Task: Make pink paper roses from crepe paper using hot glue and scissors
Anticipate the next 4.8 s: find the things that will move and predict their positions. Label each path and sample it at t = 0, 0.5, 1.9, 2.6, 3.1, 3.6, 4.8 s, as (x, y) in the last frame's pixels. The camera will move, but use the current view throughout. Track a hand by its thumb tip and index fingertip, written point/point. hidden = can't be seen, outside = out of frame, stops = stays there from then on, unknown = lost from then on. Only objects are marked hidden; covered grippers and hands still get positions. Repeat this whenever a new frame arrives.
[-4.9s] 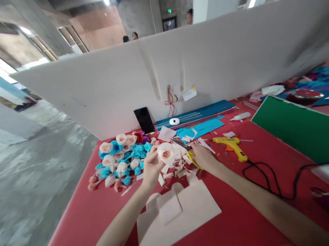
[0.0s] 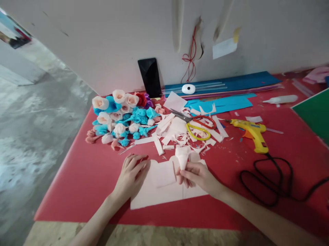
pink paper rose: (182, 156) (181, 157) (180, 158) (207, 206) (233, 167) (218, 169) (204, 176)
pink crepe paper petal: (152, 167) (152, 167) (149, 167) (173, 164) (199, 146) (193, 147) (204, 150)
left hand: (145, 167)/(149, 163) (144, 168)/(147, 165) (145, 168)/(146, 166) (163, 165)/(162, 167) (204, 165)/(209, 152) (193, 157)/(204, 156) (200, 170)/(202, 186)
right hand: (180, 169)/(177, 176) (178, 172)/(180, 180) (178, 173)/(178, 180) (193, 179)/(185, 174) (212, 167)/(209, 165) (213, 161)/(210, 155) (211, 166)/(210, 174)

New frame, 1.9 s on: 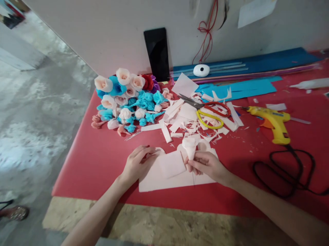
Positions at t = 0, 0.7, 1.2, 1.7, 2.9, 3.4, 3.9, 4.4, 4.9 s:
pink paper rose: (191, 146) (226, 196) (268, 157) (248, 158) (228, 166) (232, 162) (224, 170) (207, 134) (219, 128)
pink crepe paper petal: (157, 154) (191, 150) (227, 130) (216, 132) (229, 136) (218, 140) (222, 145) (234, 125) (205, 143)
left hand: (153, 155)/(154, 152) (179, 152)/(178, 153) (233, 153)/(238, 139) (216, 143)/(231, 142) (228, 158)/(224, 175) (222, 163)/(223, 160) unknown
right hand: (188, 161)/(187, 168) (210, 167)/(200, 162) (238, 156)/(234, 153) (241, 149)/(237, 142) (238, 154)/(233, 163) (245, 154)/(244, 169) (231, 160)/(230, 167) (223, 163)/(215, 160) (221, 156)/(216, 161)

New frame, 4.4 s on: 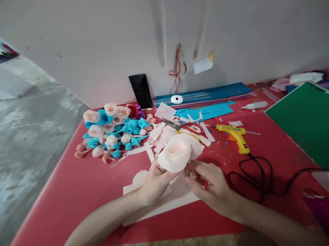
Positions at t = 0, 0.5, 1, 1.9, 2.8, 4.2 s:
pink paper rose: (175, 154) (183, 149) (187, 149) (201, 185) (191, 173) (188, 155)
pink crepe paper petal: (192, 146) (173, 163) (176, 159) (195, 165) (190, 157) (175, 158)
left hand: (181, 166)/(183, 157) (173, 153)/(185, 165) (173, 157)/(178, 151) (180, 171)/(195, 165) (191, 182)/(192, 161) (183, 170)/(180, 150)
right hand: (188, 177)/(182, 176) (186, 172)/(185, 177) (187, 168)/(187, 172) (198, 173)/(189, 175) (193, 172)/(191, 176) (190, 169)/(184, 161)

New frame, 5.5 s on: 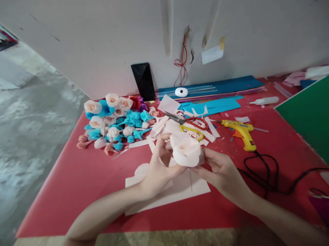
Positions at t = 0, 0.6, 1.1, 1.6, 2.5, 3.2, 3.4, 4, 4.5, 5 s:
pink paper rose: (187, 151) (194, 151) (196, 151) (198, 153) (194, 150) (192, 148) (186, 152) (181, 156) (179, 160) (184, 174)
pink crepe paper petal: (176, 143) (178, 145) (177, 149) (185, 141) (195, 133) (209, 148) (207, 153) (203, 155) (193, 158) (193, 169)
left hand: (191, 164)/(178, 140) (184, 157)/(176, 146) (176, 160)/(181, 157) (183, 166)/(183, 160) (187, 158)/(184, 152) (191, 162)/(184, 143) (192, 166)/(183, 139) (193, 170)/(177, 129) (186, 165)/(189, 132) (189, 173)/(199, 158)
right hand: (189, 166)/(198, 168) (195, 164)/(192, 164) (194, 167)/(193, 163) (199, 162)/(200, 164) (205, 156)/(209, 161) (203, 158)/(202, 161) (199, 162)/(202, 166) (195, 164)/(195, 164) (204, 165)/(202, 167) (201, 171)/(196, 172)

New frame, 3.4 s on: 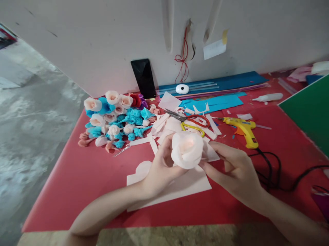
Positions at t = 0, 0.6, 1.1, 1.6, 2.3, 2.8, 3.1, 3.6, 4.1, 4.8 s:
pink paper rose: (187, 149) (182, 153) (180, 157) (185, 171) (185, 170) hidden hidden hidden hidden hidden
pink crepe paper petal: (208, 150) (204, 152) (194, 156) (194, 166) (199, 166) (202, 167) stops
left hand: (193, 164)/(184, 136) (194, 168)/(177, 126) (187, 162)/(190, 128) (190, 171)/(200, 155) (191, 172)/(197, 165) (191, 171)/(199, 172) (188, 170)/(193, 175) (189, 175)/(195, 176) (191, 175)/(195, 175) (188, 169)/(187, 177)
right hand: (200, 159)/(204, 163) (197, 161)/(197, 162) (205, 162)/(204, 164) (203, 168)/(197, 169) (206, 164)/(205, 167) (211, 157)/(208, 158) (222, 173)/(221, 172) (215, 176)/(207, 176) (214, 177)/(208, 174) (235, 181)/(229, 181)

